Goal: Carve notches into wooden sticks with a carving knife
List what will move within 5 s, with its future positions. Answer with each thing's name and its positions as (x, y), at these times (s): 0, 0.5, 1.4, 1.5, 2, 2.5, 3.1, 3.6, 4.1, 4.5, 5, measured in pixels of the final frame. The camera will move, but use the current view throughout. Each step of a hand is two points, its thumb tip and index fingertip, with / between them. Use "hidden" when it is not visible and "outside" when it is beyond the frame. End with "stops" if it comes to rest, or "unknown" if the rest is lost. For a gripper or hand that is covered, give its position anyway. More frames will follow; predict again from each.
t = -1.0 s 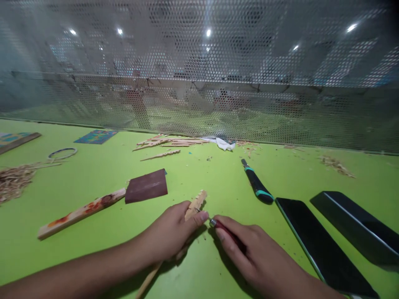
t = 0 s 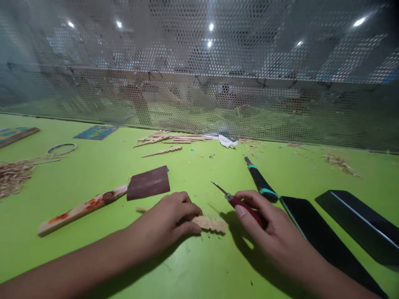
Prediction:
notched wooden stick: (197, 221) (193, 232) (192, 238) stops
red-handled carving knife: (239, 204) (236, 236) (232, 242) (232, 243) (231, 246) (233, 246) (232, 246) (235, 246) (236, 250) (237, 253) (241, 252)
left hand: (204, 227)/(203, 222) (193, 229)/(196, 225) (199, 237)/(201, 236) (200, 237)/(203, 236) (200, 235)/(200, 236) (197, 239)/(200, 235) (197, 239)/(199, 235) (197, 239)/(199, 234) (198, 240)/(199, 234) (199, 236)/(198, 234) (198, 236)/(197, 234)
right hand: (234, 208)/(230, 208) (225, 237)/(228, 246) (226, 251)/(213, 240) (227, 252)/(214, 241) (225, 256)/(219, 248) (229, 252)/(222, 252) (226, 250)/(227, 255) (230, 248)/(227, 255) unknown

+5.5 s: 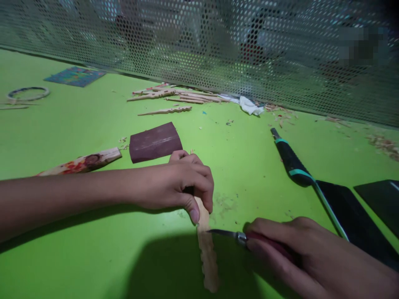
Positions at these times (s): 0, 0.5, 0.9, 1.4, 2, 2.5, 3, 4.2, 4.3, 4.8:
red-handled carving knife: (256, 239) (259, 245) (252, 241) (248, 248) (244, 248) (243, 249) (246, 248) (248, 250) (251, 256) (258, 233)
left hand: (209, 221)/(207, 216) (210, 222)/(207, 215) (208, 224)/(207, 215) (202, 214)/(209, 214) stops
right hand: (245, 243)/(261, 270) (249, 251)/(268, 274) (246, 248)/(254, 268) (250, 247)/(223, 238) (248, 246)/(219, 236) (251, 250)/(220, 245) (250, 255)/(221, 237) (254, 248)/(218, 236) (253, 249)/(218, 242) (255, 224)/(236, 231)

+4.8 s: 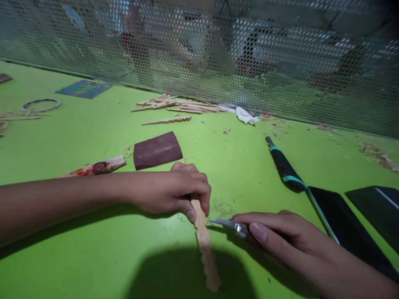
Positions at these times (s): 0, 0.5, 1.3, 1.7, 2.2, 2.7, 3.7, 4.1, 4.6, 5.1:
notched wooden stick: (201, 224) (207, 223) (203, 211) (201, 213) (201, 212) (201, 213) (200, 215) (199, 215) (191, 229) (183, 223)
red-handled carving knife: (253, 236) (256, 214) (257, 217) (250, 230) (232, 231) (230, 232) (232, 254) (236, 243) (236, 230) (245, 221)
left hand: (201, 217)/(205, 219) (212, 213)/(208, 217) (215, 194)/(198, 202) (213, 192)/(200, 197) (216, 193)/(194, 196) (216, 193)/(193, 194) (215, 193)/(193, 196) (214, 192)/(193, 195) (217, 221)/(199, 207) (202, 235)/(201, 206)
right hand: (249, 227)/(233, 235) (249, 204)/(247, 230) (250, 204)/(254, 233) (243, 233)/(244, 241) (231, 231)/(210, 215) (232, 236)/(208, 215) (231, 248)/(206, 238) (233, 243)/(210, 230) (238, 229)/(216, 214) (241, 220)/(220, 208)

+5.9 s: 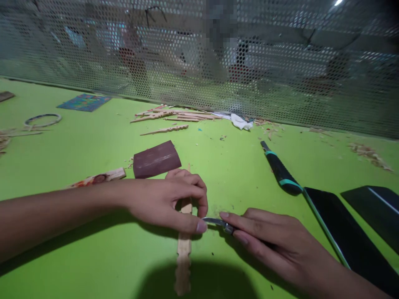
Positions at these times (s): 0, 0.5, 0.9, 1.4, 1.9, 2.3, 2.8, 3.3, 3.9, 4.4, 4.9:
notched wooden stick: (185, 234) (184, 233) (190, 227) (193, 227) stops
red-handled carving knife: (239, 233) (238, 232) (230, 244) (223, 251) (223, 253) (226, 255) (225, 250) (225, 251) (227, 251) (228, 252) (230, 259)
left hand: (205, 237)/(203, 221) (200, 235)/(204, 220) (202, 224)/(197, 223) (201, 222)/(200, 220) (203, 222)/(198, 219) (202, 222)/(198, 220) (200, 220)/(199, 220) (200, 222)/(197, 221) (205, 222)/(196, 222) stops
right hand: (240, 232)/(215, 218) (238, 230)/(216, 218) (231, 243)/(210, 229) (227, 250)/(204, 235) (230, 259)/(205, 241) (232, 261)/(207, 245) (237, 250)/(208, 239) (235, 263)/(209, 241) unknown

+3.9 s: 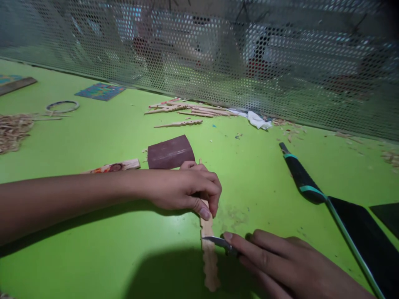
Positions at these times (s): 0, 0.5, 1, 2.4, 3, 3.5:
notched wooden stick: (206, 226) (206, 227) (206, 227) (207, 228) (209, 229) (224, 225)
red-handled carving knife: (242, 254) (243, 254) (246, 262) (251, 264) (258, 255) (284, 198)
left hand: (220, 222)/(210, 220) (218, 223)/(211, 220) (218, 222)/(210, 221) (215, 222)/(211, 222) (213, 218)/(213, 220) (220, 220)/(218, 217)

